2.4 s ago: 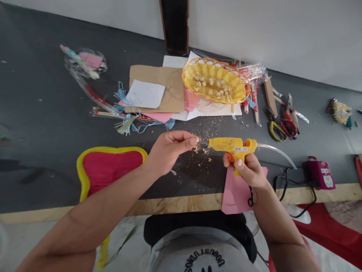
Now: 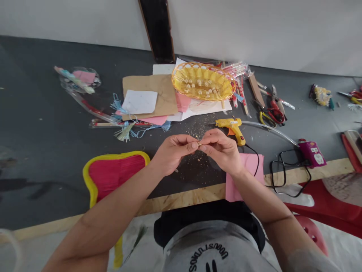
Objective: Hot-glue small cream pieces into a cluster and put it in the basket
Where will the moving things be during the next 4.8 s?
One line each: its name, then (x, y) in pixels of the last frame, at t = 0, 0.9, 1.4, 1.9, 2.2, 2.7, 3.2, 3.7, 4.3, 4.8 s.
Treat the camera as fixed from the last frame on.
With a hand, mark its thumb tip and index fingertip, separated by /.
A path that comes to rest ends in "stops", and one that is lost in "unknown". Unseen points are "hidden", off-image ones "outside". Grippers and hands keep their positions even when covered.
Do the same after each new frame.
left hand: (201, 145)/(199, 146) (202, 149)/(198, 151) (202, 148)/(198, 152) (202, 148)/(195, 155) (202, 146)/(200, 149) (204, 146)/(200, 150) (203, 147)/(201, 150) (204, 148)/(201, 148) (201, 144)/(199, 144) (201, 141)/(199, 142)
right hand: (201, 148)/(200, 145) (205, 147)/(203, 149) (204, 147)/(203, 149) (202, 152)/(198, 147) (202, 149)/(201, 146) (203, 150)/(202, 148) (202, 149)/(200, 146) (203, 148)/(203, 148) (205, 147)/(211, 149) (211, 140)/(210, 144)

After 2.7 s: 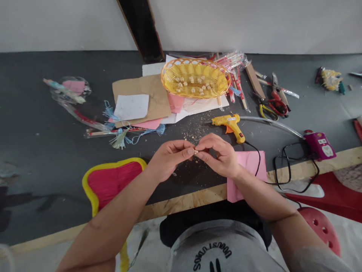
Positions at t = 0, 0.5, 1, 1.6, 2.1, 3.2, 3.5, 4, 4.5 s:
yellow hot glue gun: (229, 123) (229, 123) (229, 123) (229, 123) (229, 123) (236, 113) (232, 122) (226, 135) (225, 136)
small cream cluster: (196, 152) (196, 151) (196, 150) (194, 145) (192, 145) (194, 144) (191, 141) (190, 143) (189, 143)
left hand: (197, 150)/(195, 154) (197, 151)/(196, 154) (198, 152)/(196, 151) (195, 148)/(194, 146) (194, 145)/(194, 145) (195, 144)/(196, 145) (193, 142)/(194, 143) (192, 143)/(191, 145) (190, 144)/(191, 145)
right hand: (197, 154)/(196, 152) (196, 154)/(194, 150) (198, 152)/(197, 152) (199, 151)/(206, 152) (205, 143)/(204, 147) (238, 130)/(237, 126) (236, 132)/(228, 130) (230, 144)/(221, 148) (230, 146)/(222, 149)

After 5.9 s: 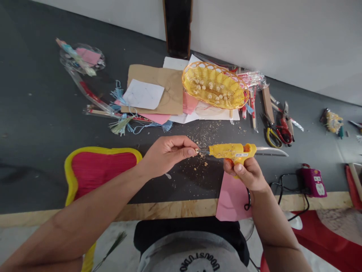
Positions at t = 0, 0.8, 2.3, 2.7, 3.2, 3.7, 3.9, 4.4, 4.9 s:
yellow hot glue gun: (234, 153) (235, 154) (240, 146) (243, 138) (236, 138) stops
small cream cluster: (197, 150) (197, 151) (194, 141) (194, 140) (195, 141) (197, 145) (199, 150) (201, 159) (202, 159)
tiny cream piece: hidden hidden hidden hidden hidden hidden (209, 155) (203, 160) hidden
left hand: (198, 151)/(196, 153) (199, 151)/(196, 154) (194, 142)/(194, 144) (193, 142)/(194, 143) (196, 142)/(195, 143) (199, 147)/(198, 145) (202, 153)/(200, 152) (203, 159)/(200, 160) (203, 160)/(199, 162)
right hand: (236, 166)/(229, 169) (235, 167)/(232, 172) (245, 154)/(233, 154) (242, 144)/(242, 140) (219, 158)/(215, 158) (209, 164)/(207, 166) (212, 157)/(208, 160) (208, 159)/(203, 162) (206, 161)/(201, 160)

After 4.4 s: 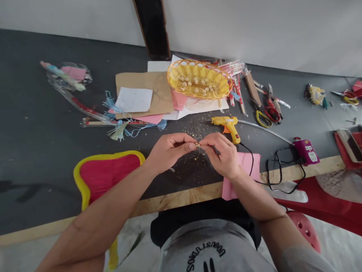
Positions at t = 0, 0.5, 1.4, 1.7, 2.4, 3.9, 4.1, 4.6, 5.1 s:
small cream cluster: (197, 145) (198, 145) (198, 147) (199, 150) (200, 149) (199, 151) (199, 150) (194, 142) (176, 128)
left hand: (199, 145)/(197, 148) (199, 145)/(197, 149) (200, 147)/(196, 152) (201, 149)/(195, 154) (202, 150)/(197, 156) (201, 150)/(197, 154) (201, 150)/(197, 152) (195, 142)/(193, 145) (178, 127)/(176, 132)
right hand: (203, 144)/(199, 147) (202, 146)/(197, 145) (199, 150)/(197, 145) (200, 152)/(197, 149) (197, 156)/(197, 147) (198, 151)/(196, 149) (198, 151)/(195, 148) (211, 142)/(204, 137) (219, 135)/(216, 136)

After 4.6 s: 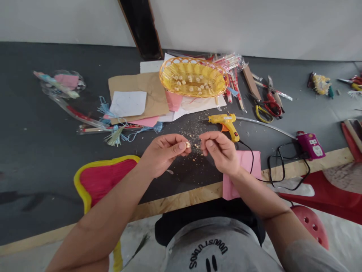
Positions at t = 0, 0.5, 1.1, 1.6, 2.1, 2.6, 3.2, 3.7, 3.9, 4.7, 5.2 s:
yellow hot glue gun: (226, 122) (226, 122) (225, 122) (230, 115) (226, 125) (221, 134) stops
small cream cluster: (188, 145) (167, 132) (168, 130) (175, 135) (178, 133) (181, 134) stops
left hand: (189, 145)/(188, 147) (168, 132)/(169, 136) (169, 133)/(168, 137) (175, 136)/(176, 138) (178, 135)/(179, 139) (181, 136)/(182, 138) stops
right hand: (206, 143)/(199, 139) (213, 136)/(211, 137) (231, 128)/(237, 130) (228, 129)/(229, 124) (227, 139)/(219, 136) (221, 147)/(214, 148) (219, 148)/(216, 152) stops

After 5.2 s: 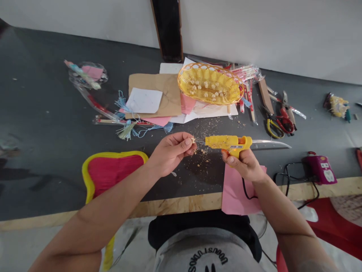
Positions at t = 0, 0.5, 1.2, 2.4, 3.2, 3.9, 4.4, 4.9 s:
yellow hot glue gun: (231, 144) (230, 145) (241, 134) (234, 132) stops
small cream cluster: (193, 140) (193, 139) (190, 138) (177, 126) (192, 142) (198, 148) (199, 149) (200, 151)
left hand: (194, 141)/(192, 144) (194, 140)/(192, 142) (191, 139)/(189, 141) (181, 125)/(178, 132) (194, 143)/(192, 144) (200, 149)/(198, 150) (202, 150)/(199, 151) (201, 152)/(197, 153)
right hand: (227, 157)/(225, 160) (227, 158)/(223, 158) (241, 139)/(240, 136) (195, 141)/(193, 143) (206, 144)/(204, 147) (200, 150)/(198, 152) (203, 151)/(202, 153) (200, 158)/(200, 150)

